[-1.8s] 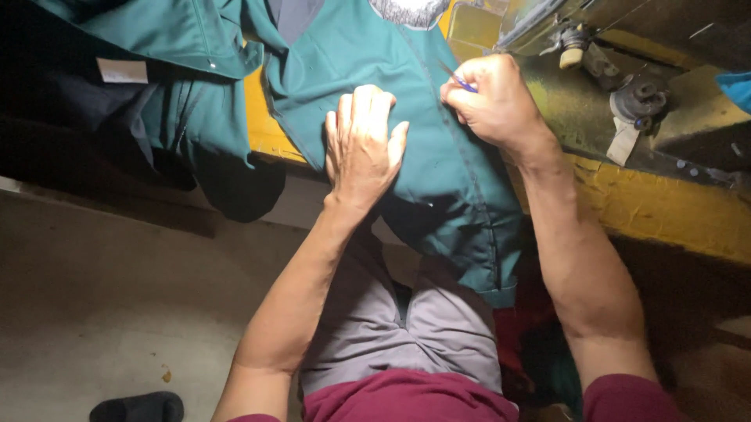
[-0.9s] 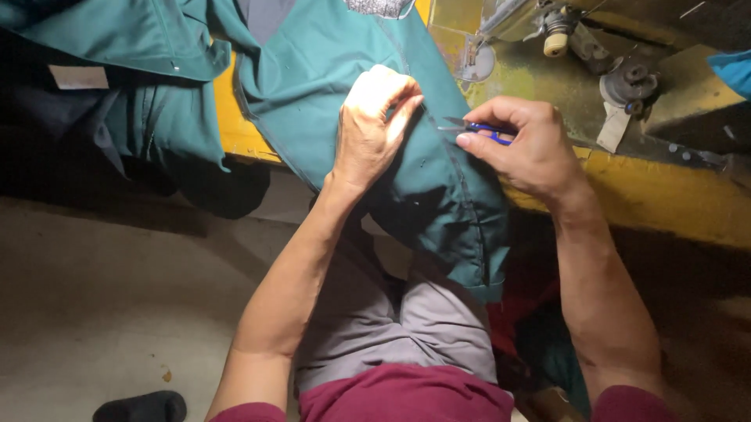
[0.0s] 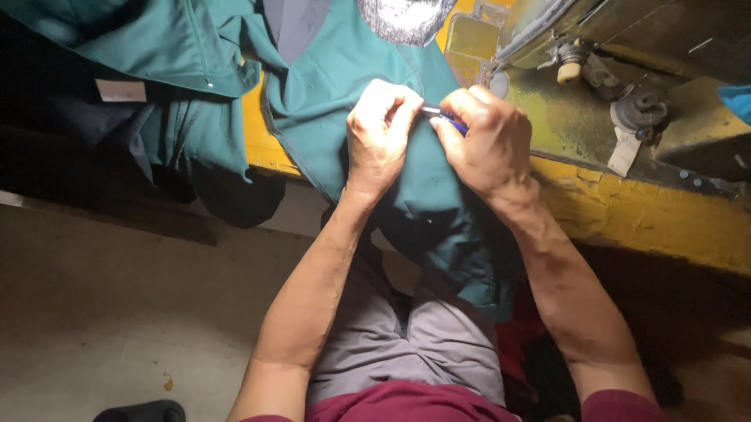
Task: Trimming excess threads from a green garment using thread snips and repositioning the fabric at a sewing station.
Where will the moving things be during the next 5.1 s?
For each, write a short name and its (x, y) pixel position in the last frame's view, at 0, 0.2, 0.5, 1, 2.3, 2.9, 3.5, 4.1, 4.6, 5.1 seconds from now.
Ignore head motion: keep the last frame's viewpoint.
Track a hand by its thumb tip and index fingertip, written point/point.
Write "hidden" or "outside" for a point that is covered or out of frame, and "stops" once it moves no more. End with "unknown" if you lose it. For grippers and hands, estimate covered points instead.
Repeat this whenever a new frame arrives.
green garment with gray pocket: (329, 82) (329, 82) (314, 82) (303, 89) (318, 119) (334, 119) (333, 109) stops
blue thread snips: (448, 118) (466, 117) (459, 148) (466, 178) (508, 216) (573, 168) (475, 148) (466, 137) (468, 139) (469, 123)
left hand: (417, 98)/(416, 105) (389, 81)/(397, 88) (387, 84)/(391, 80) (385, 40)/outside (410, 98)/(427, 98) (455, 112)/(440, 103) (454, 96)/(408, 89) (453, 97)/(418, 106) (450, 95)/(416, 105) (453, 112)/(433, 116)
right hand: (436, 120)/(441, 111) (450, 120)/(461, 108) (442, 154)/(452, 150) (458, 176)/(459, 173) (485, 214)/(490, 205) (549, 158)/(555, 158) (454, 146)/(453, 146) (449, 135)/(457, 143) (449, 135)/(459, 141) (454, 126)/(459, 130)

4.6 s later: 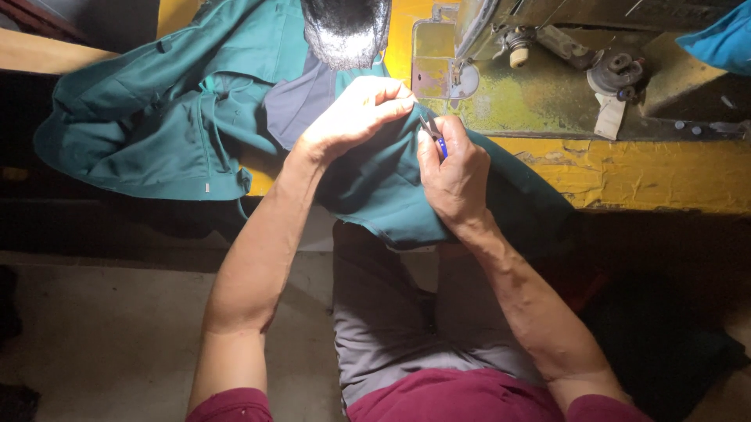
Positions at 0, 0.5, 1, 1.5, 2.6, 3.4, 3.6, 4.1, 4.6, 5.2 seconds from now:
blue thread snips: (437, 138) (434, 124) (455, 154) (456, 147) (434, 163) (503, 135) (514, 88) stops
left hand: (416, 100)/(388, 116) (421, 116)/(407, 122) (416, 121)/(424, 114) (410, 141)/(388, 124) (411, 143)/(383, 130) (412, 143)/(389, 128) (411, 143)/(390, 124) (412, 148)/(390, 126) (410, 147)/(391, 129) (408, 150)/(395, 141)
right hand: (425, 136)/(436, 140) (427, 127)/(434, 129) (442, 135)/(441, 132) (430, 156)/(440, 167) (428, 155)/(428, 159) (499, 134)/(504, 135) (468, 135)/(469, 132) (454, 122)/(451, 132) (424, 146)/(434, 150) (438, 127)/(442, 136)

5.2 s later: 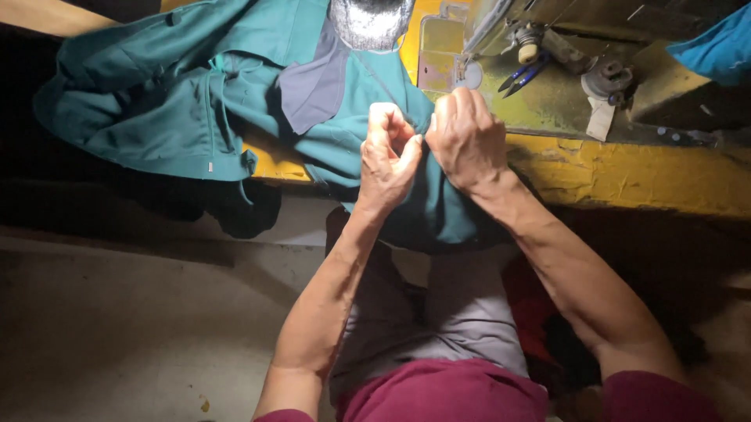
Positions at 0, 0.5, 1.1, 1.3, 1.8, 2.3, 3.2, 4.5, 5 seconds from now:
left hand: (416, 135)/(404, 125) (413, 124)/(410, 107) (419, 121)/(398, 110) (422, 116)/(378, 101) (414, 128)/(386, 111) (414, 128)/(395, 126) stops
right hand: (445, 115)/(449, 123) (435, 151)/(439, 126) (453, 123)/(482, 147) (447, 119)/(450, 113) (440, 126)/(444, 122) (429, 130)/(437, 129) (423, 131)/(432, 131) (426, 117)/(435, 119) (425, 132)/(433, 129)

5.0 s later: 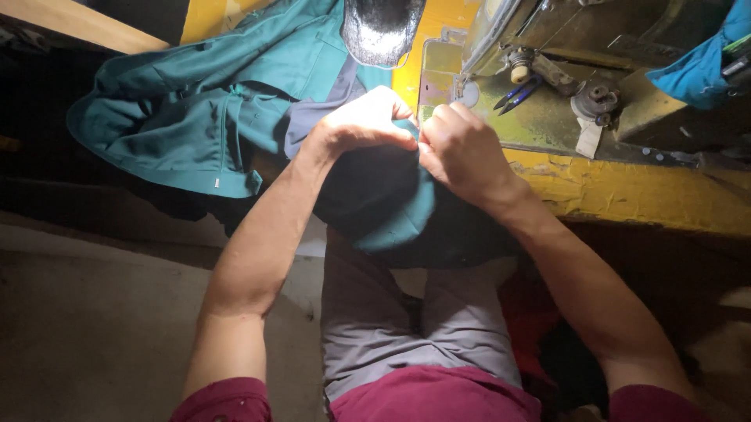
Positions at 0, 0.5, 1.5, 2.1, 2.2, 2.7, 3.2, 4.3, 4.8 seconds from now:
green garment with gray pocket: (329, 143) (330, 145) (332, 146) (343, 135) (345, 139) (344, 141) (343, 149) (334, 146) (335, 151)
blue thread snips: (518, 95) (518, 95) (518, 95) (518, 95) (518, 95) (518, 95) (518, 95) (521, 116) (417, 127)
left hand: (416, 145)/(396, 143) (418, 146)/(397, 143) (416, 148)/(397, 145) (404, 106)/(383, 93) (400, 102)/(384, 97) (384, 69)/(380, 60) (337, 23)/(324, 55) (378, 103)/(373, 105) (364, 93)/(366, 101)
right hand: (424, 145)/(433, 143) (426, 145)/(437, 145) (422, 143)/(430, 142) (473, 151)/(477, 159) (476, 153)/(481, 160) (476, 161)/(482, 164) (476, 168)/(481, 170) (508, 119)/(513, 108) (406, 134)/(420, 130)

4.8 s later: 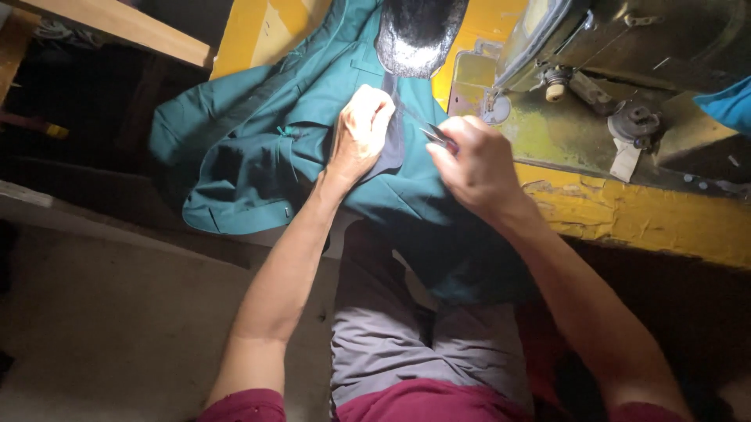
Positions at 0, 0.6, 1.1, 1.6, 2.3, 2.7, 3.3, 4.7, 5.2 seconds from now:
blue thread snips: (441, 140) (401, 114) (402, 111) (417, 132) (426, 137) (426, 135) (426, 135) (455, 161) (436, 173)
left hand: (390, 103)/(392, 110) (385, 103)/(386, 113) (385, 101)/(385, 112) (374, 75)/(377, 58) (357, 41)/(341, 66) (394, 85)/(392, 90) (380, 71)/(366, 58) (409, 131)/(410, 150) (423, 124)/(412, 140)
right hand: (430, 145)/(444, 142) (403, 113)/(417, 121) (402, 115)/(419, 123) (412, 134)/(426, 137) (415, 134)/(428, 135) (414, 136)/(427, 131) (416, 134)/(430, 136) (444, 165)/(450, 161) (439, 172)/(441, 173)

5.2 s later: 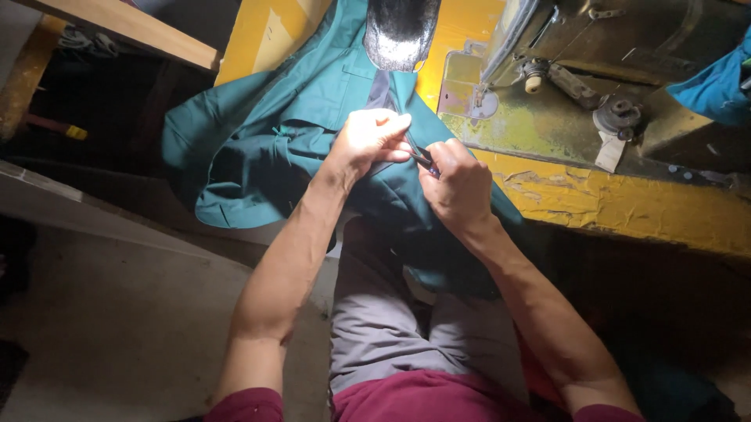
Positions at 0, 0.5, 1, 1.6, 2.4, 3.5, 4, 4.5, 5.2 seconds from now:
blue thread snips: (424, 161) (449, 122) (457, 113) (478, 100) (446, 121) (436, 127) (433, 127) (432, 124) (441, 120)
left hand: (413, 117)/(404, 132) (409, 111)/(405, 114) (411, 105)/(411, 110) (413, 106)/(415, 111) (417, 117)/(418, 122) stops
right hand: (429, 162)/(431, 163) (422, 117)/(445, 142) (427, 110)/(434, 126) (469, 92)/(463, 97) (421, 118)/(421, 109) (426, 123)/(424, 107) (427, 122)/(427, 109) (425, 122)/(425, 107) (433, 115)/(431, 97)

